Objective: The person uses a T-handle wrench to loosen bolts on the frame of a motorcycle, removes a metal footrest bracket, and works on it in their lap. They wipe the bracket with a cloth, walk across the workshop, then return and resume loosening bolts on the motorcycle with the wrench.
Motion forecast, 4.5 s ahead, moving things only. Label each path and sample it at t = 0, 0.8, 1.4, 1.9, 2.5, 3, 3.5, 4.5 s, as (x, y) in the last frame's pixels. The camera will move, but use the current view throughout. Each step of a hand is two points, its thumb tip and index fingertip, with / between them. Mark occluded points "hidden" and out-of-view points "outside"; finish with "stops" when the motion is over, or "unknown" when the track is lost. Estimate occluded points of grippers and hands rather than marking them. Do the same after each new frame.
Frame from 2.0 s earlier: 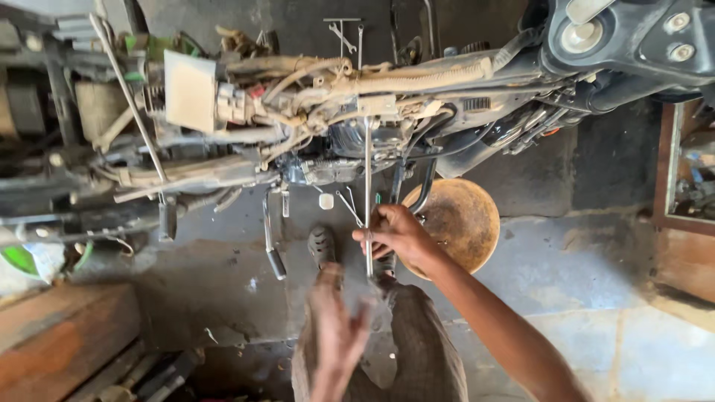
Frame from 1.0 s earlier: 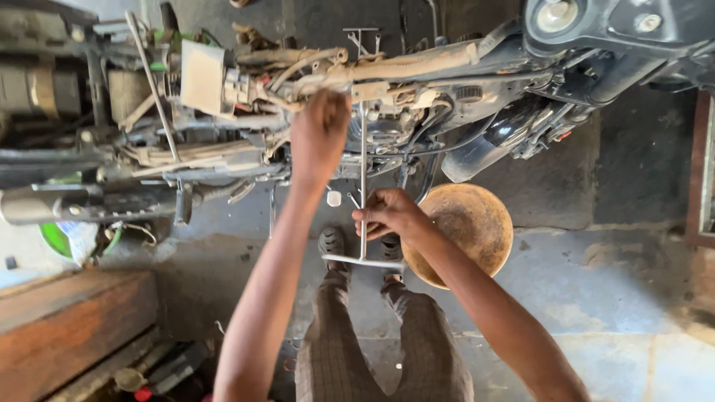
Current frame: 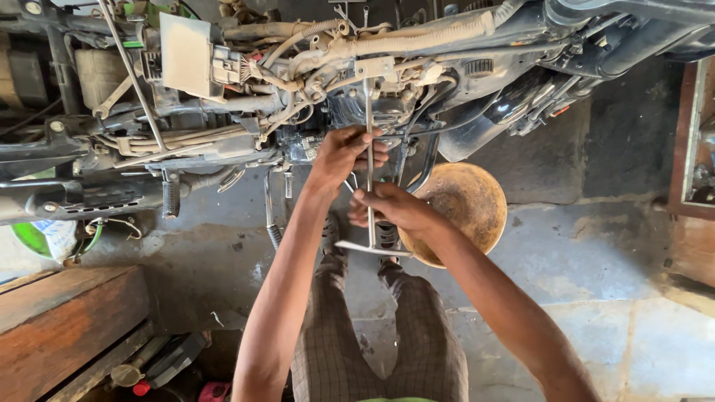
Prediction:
steel T-handle socket wrench: (370, 173) (372, 169) (363, 162) (384, 178) (392, 172) (389, 172) (386, 175) (392, 174)
long steel bolt: hidden hidden hidden hidden (347, 174) (349, 216) (352, 241) (294, 232)
left hand: (369, 131)/(376, 135) (373, 117)/(376, 120) (363, 65)/(350, 61) (366, 66)/(359, 84) (355, 181)/(355, 185) (356, 221)/(359, 226) (355, 249)/(362, 244) (302, 232)/(305, 230)
right hand: (357, 192)/(353, 206) (356, 189)/(359, 200) (357, 185)/(355, 183) (383, 208)/(382, 210) (388, 200)/(383, 203) (383, 198)/(378, 198) (377, 203)/(380, 200) (375, 181)/(375, 191)

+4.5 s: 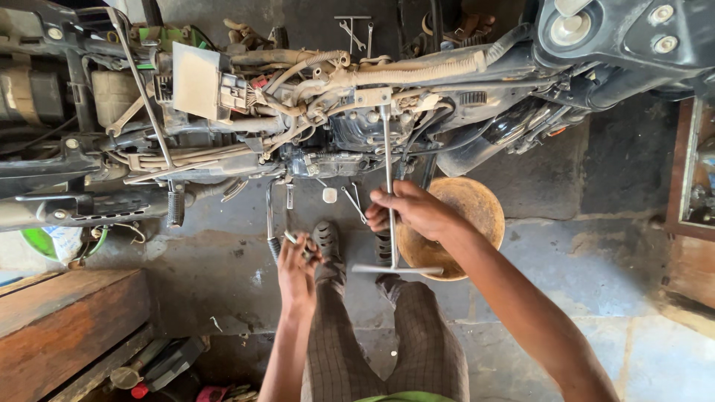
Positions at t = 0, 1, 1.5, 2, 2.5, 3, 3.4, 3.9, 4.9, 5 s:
steel T-handle socket wrench: (390, 188) (382, 193) (385, 194) (404, 227) (402, 204) (395, 195) (392, 198) (387, 202) (382, 200) (386, 196)
long steel bolt: (293, 238) (363, 114) (359, 128) (355, 143) (351, 159) hidden hidden hidden hidden hidden
long steel bolt: hidden hidden hidden (379, 132) (366, 176) hidden hidden hidden hidden hidden
left hand: (300, 238)/(304, 237) (375, 121)/(379, 110) (381, 105)/(386, 105) (381, 96)/(386, 103) (368, 170)/(369, 167) (376, 11)/(367, 8) (401, 81)/(392, 75) (388, 73)/(377, 79) (389, 79)/(383, 82) (389, 77)/(386, 78)
right hand: (373, 194)/(372, 203) (379, 202)/(375, 203) (379, 206)/(384, 204) (401, 247)/(398, 250) (395, 214)/(392, 218) (398, 207)/(383, 206) (398, 206)/(380, 201) (385, 199)/(375, 201) (377, 194)/(379, 198) (375, 187)/(372, 198)

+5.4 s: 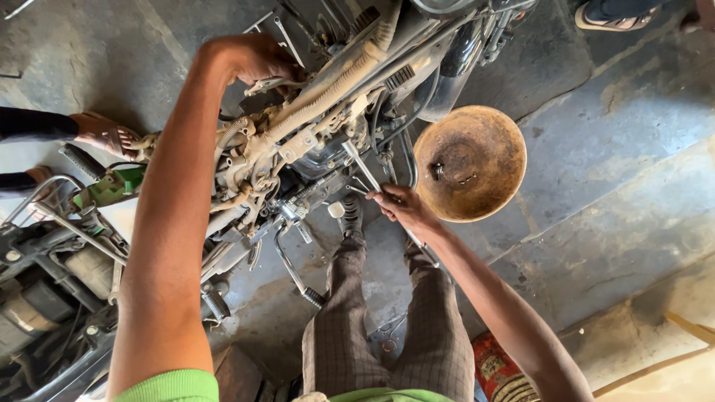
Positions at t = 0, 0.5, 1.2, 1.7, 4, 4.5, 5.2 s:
steel T-handle socket wrench: (385, 199) (439, 208) (496, 230) (389, 207) (364, 229) stops
cream metal bracket with bent flange: (296, 145) (296, 145) (296, 145) (296, 145) (296, 145) (345, 210) (387, 265)
flat cream metal bracket plate: (268, 85) (234, 72) (333, 366) (381, 261) (366, 254) (368, 245) (365, 248)
long steel bolt with nut: hidden (283, 70) (359, 335) (400, 240) (375, 236) (376, 234) (377, 221)
left hand: (307, 75)/(306, 81) (260, 52)/(270, 56) (316, 360)/(334, 351) (380, 250)/(386, 242) (359, 253)/(364, 239) (359, 237)/(367, 229) (357, 238)/(365, 230)
right hand: (368, 192)/(362, 197) (425, 204)/(415, 208) (487, 227)/(487, 227) (387, 200)/(386, 199) (336, 24)/(335, 7) unknown

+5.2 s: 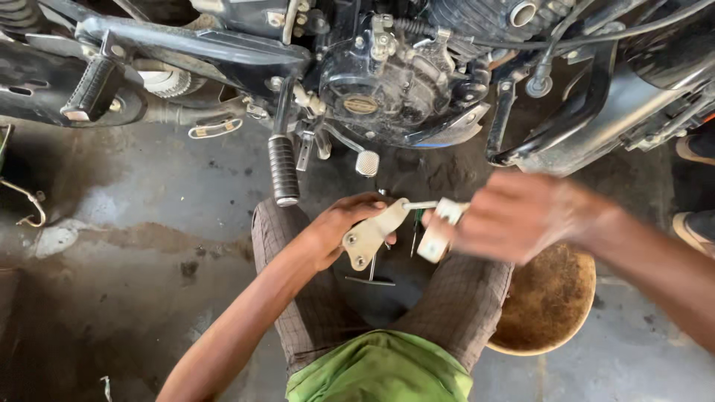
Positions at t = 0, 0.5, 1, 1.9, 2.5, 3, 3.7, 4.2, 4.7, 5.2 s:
cream metal bracket with bent flange: (439, 231) (477, 288) (456, 305) (402, 277) (406, 250) (411, 248) (405, 263) (409, 265) (408, 254) (410, 242)
flat cream metal bracket plate: (372, 234) (397, 261) (414, 275) (393, 270) (404, 237) (407, 240) hidden hidden hidden hidden
long steel bolt with nut: (422, 205) (452, 240) (476, 248) (446, 234) (446, 220) (445, 227) (450, 222) (449, 228) (427, 218) (411, 192)
left hand: (378, 208)/(391, 210) (413, 233)/(423, 233) (429, 246)/(447, 241) (414, 263)/(425, 234) (412, 248)/(417, 210) (415, 250)/(421, 214) (421, 247)/(428, 214) (419, 253)/(429, 215) (416, 246)/(417, 198) (415, 237)/(426, 220)
right hand: (459, 214)/(443, 203) (472, 321)/(454, 340) (451, 334)/(428, 362) (494, 230)/(473, 218) (461, 237)/(468, 221) (473, 221)/(461, 245) (463, 231)/(472, 232) (465, 235)/(470, 231) (416, 285)/(410, 263) (441, 250)/(415, 238)

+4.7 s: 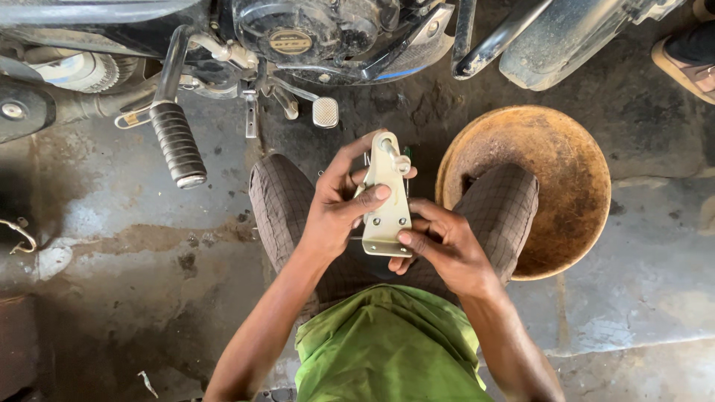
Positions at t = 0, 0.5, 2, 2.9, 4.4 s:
cream metal bracket with bent flange: (385, 201) (385, 188) (359, 173) (355, 165) (367, 161)
long steel bolt with nut: (395, 156) (372, 130) (337, 125) (333, 121) (349, 114)
long steel bolt: hidden hidden (411, 191) (386, 183) (388, 176)
left hand: (387, 192)/(381, 136) (386, 181)/(398, 158) (363, 157)/(363, 139) (359, 150)/(357, 131) (370, 145)/(369, 133)
right hand: (401, 233)/(393, 209) (423, 188)/(393, 182) (421, 204)/(420, 186) (382, 196)/(420, 203) (399, 186)/(425, 193)

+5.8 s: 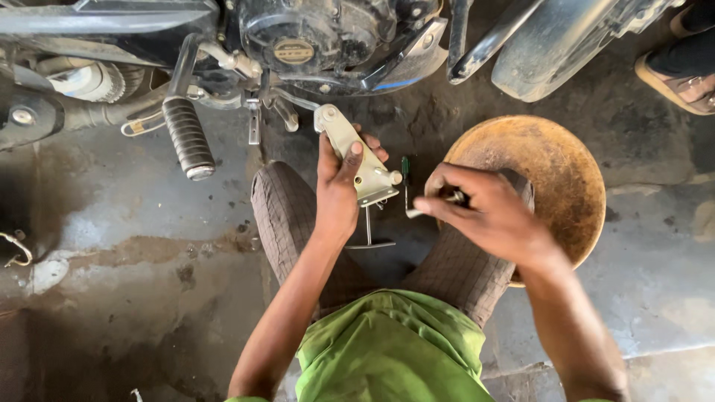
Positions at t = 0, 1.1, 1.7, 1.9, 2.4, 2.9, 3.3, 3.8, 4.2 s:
cream metal bracket with bent flange: (360, 162) (367, 151) (380, 160) (385, 172) (360, 171) (342, 212) (334, 220) (357, 162) (372, 160)
long steel bolt with nut: (330, 113) (351, 112) (363, 125) (369, 134) (347, 152) (327, 169) (311, 183) (331, 115) (350, 111)
long steel bolt: (391, 178) hidden hidden (418, 196) (395, 207) (372, 218) (354, 226) (387, 174) hidden
long steel bolt: (418, 211) (372, 193) hidden hidden hidden hidden hidden (414, 156) (375, 184)
left hand: (359, 147)/(357, 130) (358, 141)/(372, 135) (368, 143)/(387, 144) (373, 149)/(388, 148) (342, 146)/(360, 147) (328, 189)/(338, 182) (325, 201)/(332, 195) (333, 139)/(355, 135) (342, 133)/(378, 131)
right hand: (415, 203)/(425, 200) (377, 200)/(390, 173) (399, 203)/(389, 180) (429, 203)/(396, 184) (446, 159)/(435, 144) (385, 160)/(399, 149) (386, 166)/(395, 153) (425, 160)/(416, 143) (397, 195)/(387, 175)

